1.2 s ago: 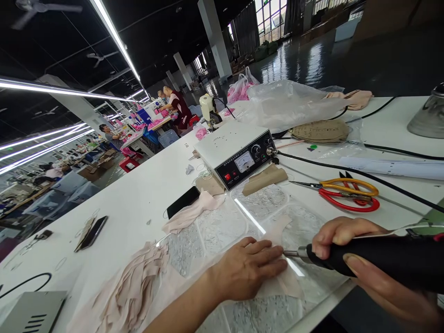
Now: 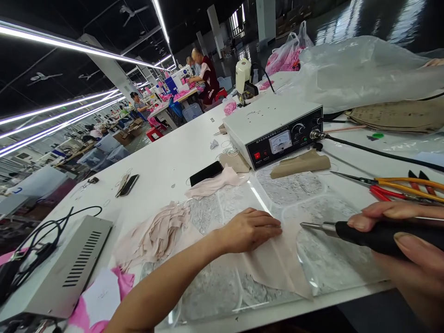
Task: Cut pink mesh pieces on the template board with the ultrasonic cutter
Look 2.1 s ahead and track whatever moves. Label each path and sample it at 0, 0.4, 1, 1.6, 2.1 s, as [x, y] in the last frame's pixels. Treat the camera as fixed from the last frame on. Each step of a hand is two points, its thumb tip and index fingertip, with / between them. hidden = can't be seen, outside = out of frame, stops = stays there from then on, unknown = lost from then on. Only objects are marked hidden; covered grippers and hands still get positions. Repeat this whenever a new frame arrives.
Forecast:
black handheld ultrasonic cutter: [395, 238] [415, 235] outside outside outside
left hand: [275, 236]/[280, 233] [280, 242]/[291, 242] [279, 246]/[289, 247] stops
right hand: [389, 234]/[390, 223] [387, 225]/[388, 214] [392, 224]/[385, 210] [383, 222]/[378, 207] [380, 218]/[375, 205]

